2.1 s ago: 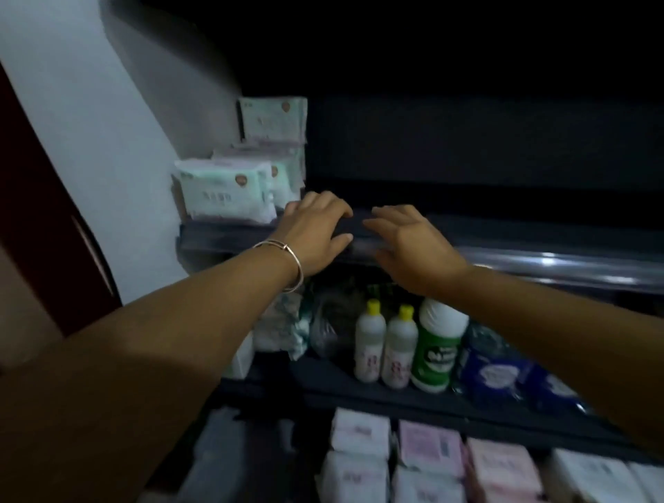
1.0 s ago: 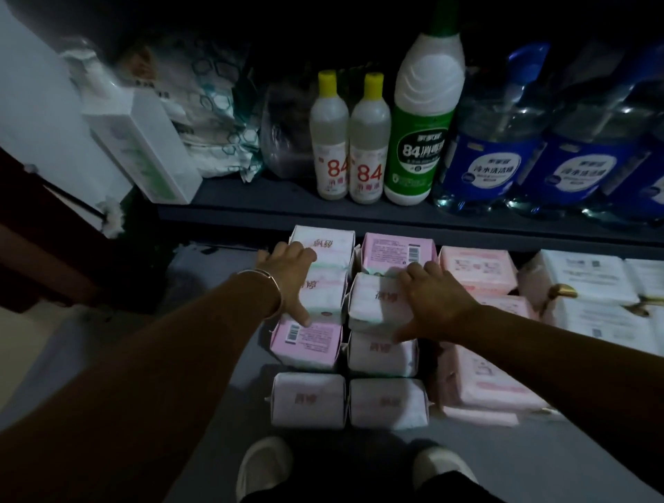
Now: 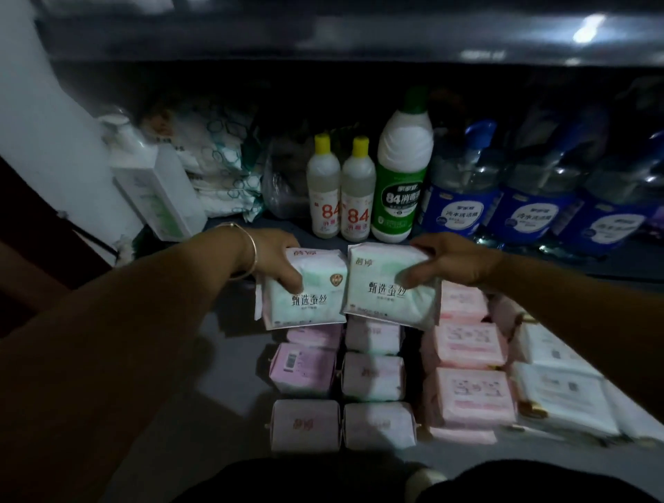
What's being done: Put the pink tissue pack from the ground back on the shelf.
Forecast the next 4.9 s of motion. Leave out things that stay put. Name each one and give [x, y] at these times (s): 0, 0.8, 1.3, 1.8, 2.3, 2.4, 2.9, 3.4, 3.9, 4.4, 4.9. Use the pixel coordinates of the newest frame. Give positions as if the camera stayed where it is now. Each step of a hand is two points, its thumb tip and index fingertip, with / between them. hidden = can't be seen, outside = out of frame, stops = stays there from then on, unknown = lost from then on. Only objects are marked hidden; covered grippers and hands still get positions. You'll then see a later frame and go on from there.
mint and pale pink tissue pack: [305, 288] outside outside outside outside outside outside outside outside outside outside
mint and pale pink tissue pack: [391, 285] outside outside outside outside outside outside outside outside outside outside
left hand: [299, 292]/[304, 267] outside outside outside outside outside outside outside outside outside outside
right hand: [397, 284]/[393, 263] outside outside outside outside outside outside outside outside outside outside

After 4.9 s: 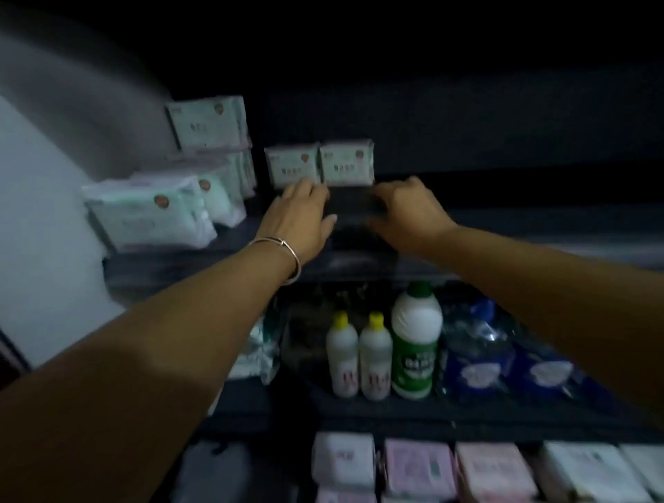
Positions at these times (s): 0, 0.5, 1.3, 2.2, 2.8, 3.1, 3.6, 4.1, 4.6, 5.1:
mint and pale pink tissue pack: [343, 459] [343, 459] [350, 464] [330, 306] [322, 191] [302, 190] [321, 193] [308, 178] [300, 173] [297, 173]
mint tissue pack with pink barcode side: [419, 468] [419, 468] [406, 469] [442, 292] [415, 170] [387, 157] [379, 165] [368, 164] [358, 162] [345, 147]
left hand: [335, 211]/[325, 194] [374, 449]/[361, 396] [335, 480]/[340, 436] [319, 326]/[332, 270] [327, 190]/[307, 158] [315, 167]/[301, 130] [301, 187]/[328, 162] [310, 186]/[310, 148] [297, 175]/[294, 145] [311, 100]/[325, 139]
right hand: [367, 216]/[370, 196] [420, 462]/[416, 403] [423, 485]/[414, 435] [458, 304]/[448, 248] [422, 177]/[430, 145] [393, 164]/[399, 140] [383, 170]/[389, 143] [372, 171]/[380, 139] [363, 170]/[368, 138] [357, 168]/[356, 129]

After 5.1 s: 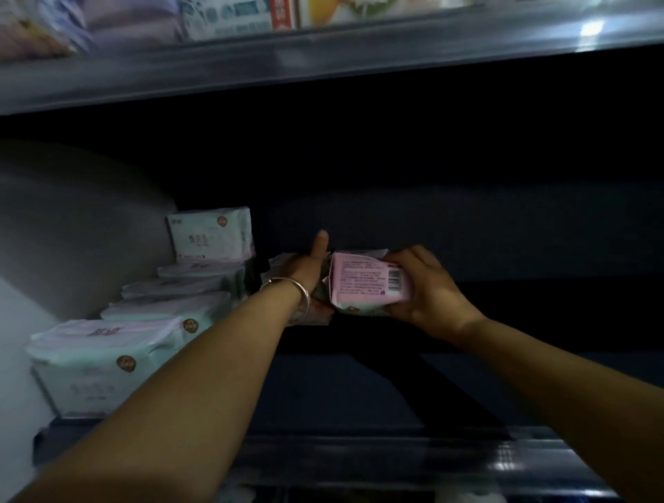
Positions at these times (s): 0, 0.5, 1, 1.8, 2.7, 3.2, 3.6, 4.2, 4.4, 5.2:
mint tissue pack with pink barcode side: [366, 283] [367, 284] [365, 303] [358, 293] [357, 276] stops
left hand: [326, 229]/[340, 268] [346, 281]/[330, 239] [302, 306]/[310, 293] [299, 310]/[307, 297] outside/[367, 487] outside outside outside outside outside
right hand: [381, 306]/[379, 259] [378, 287]/[399, 242] [371, 310]/[376, 264] [373, 291]/[376, 262] outside/[437, 476] outside outside outside outside outside

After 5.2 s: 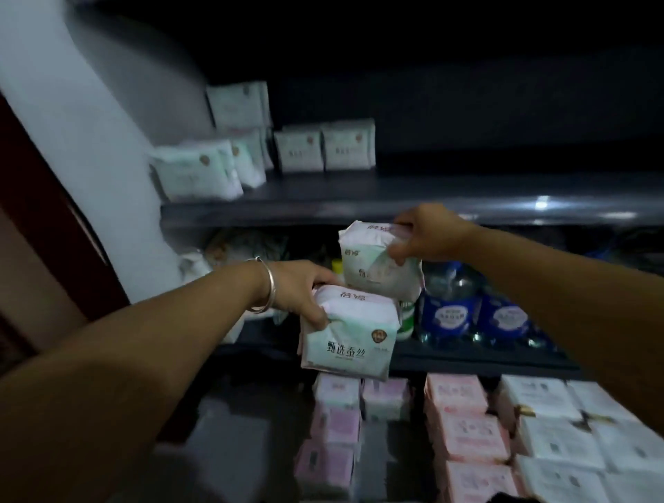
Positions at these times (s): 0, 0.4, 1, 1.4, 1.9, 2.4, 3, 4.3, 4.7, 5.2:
mint and pale pink tissue pack: [351, 333] [326, 192] [296, 159] [295, 167] [301, 163] [304, 162] [294, 162] stops
mint and pale pink tissue pack: [380, 260] [366, 134] [348, 146] [346, 160] stops
mint and pale pink tissue pack: hidden hidden hidden hidden hidden hidden hidden outside [390, 487] [392, 474]
left hand: [324, 325]/[347, 296] [301, 186]/[323, 158] [279, 152]/[292, 134] [279, 163]/[287, 140] [286, 156]/[302, 132] [292, 154]/[299, 129] [317, 198]/[318, 183] [362, 501]/[357, 470] outside/[347, 485] outside/[342, 497]
right hand: [387, 256]/[393, 245] [377, 138]/[392, 127] [353, 138]/[354, 126] [353, 158]/[348, 136] [355, 159]/[347, 137] [352, 157]/[344, 132] [348, 201]/[345, 180] outside/[373, 491] [385, 501]/[380, 446] [381, 479]/[386, 438]

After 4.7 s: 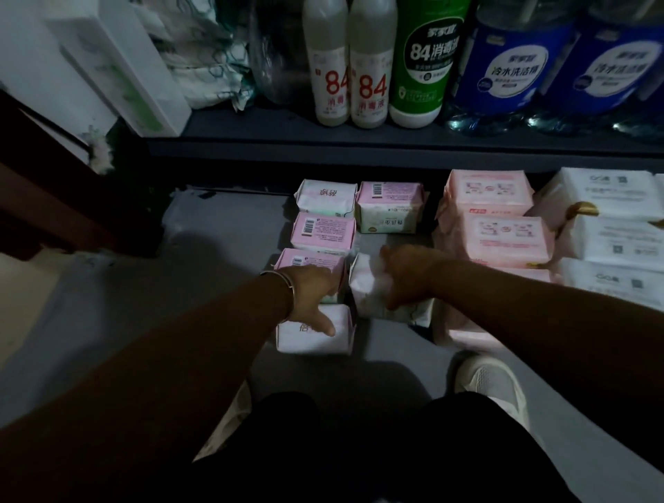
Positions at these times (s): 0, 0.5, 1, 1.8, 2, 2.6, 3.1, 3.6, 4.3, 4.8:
mint and pale pink tissue pack: [314, 330] [327, 329] [294, 192] hidden hidden outside outside outside outside outside
mint and pale pink tissue pack: [387, 291] [389, 279] [397, 99] hidden hidden hidden outside outside outside hidden
left hand: [338, 329]/[335, 291] [322, 339]/[330, 301] [295, 165]/[303, 152] unknown
right hand: [380, 305]/[378, 253] [376, 284]/[386, 244] [376, 113]/[391, 70] unknown

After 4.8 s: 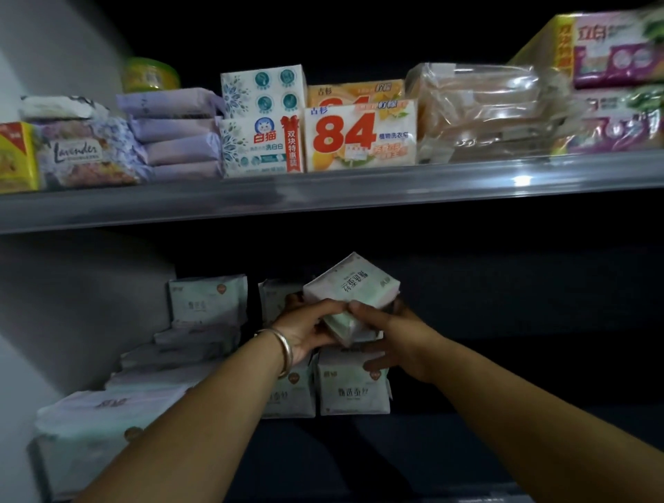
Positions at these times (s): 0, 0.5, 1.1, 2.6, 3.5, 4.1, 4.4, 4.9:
mint and pale pink tissue pack: [353, 296] [344, 312] [353, 301] [352, 306] stops
left hand: [346, 307]/[346, 298] [328, 329]/[323, 279] [295, 323]/[297, 311] outside outside outside outside outside
right hand: [348, 306]/[360, 303] [357, 319]/[353, 276] [354, 302]/[370, 285] outside outside outside outside outside

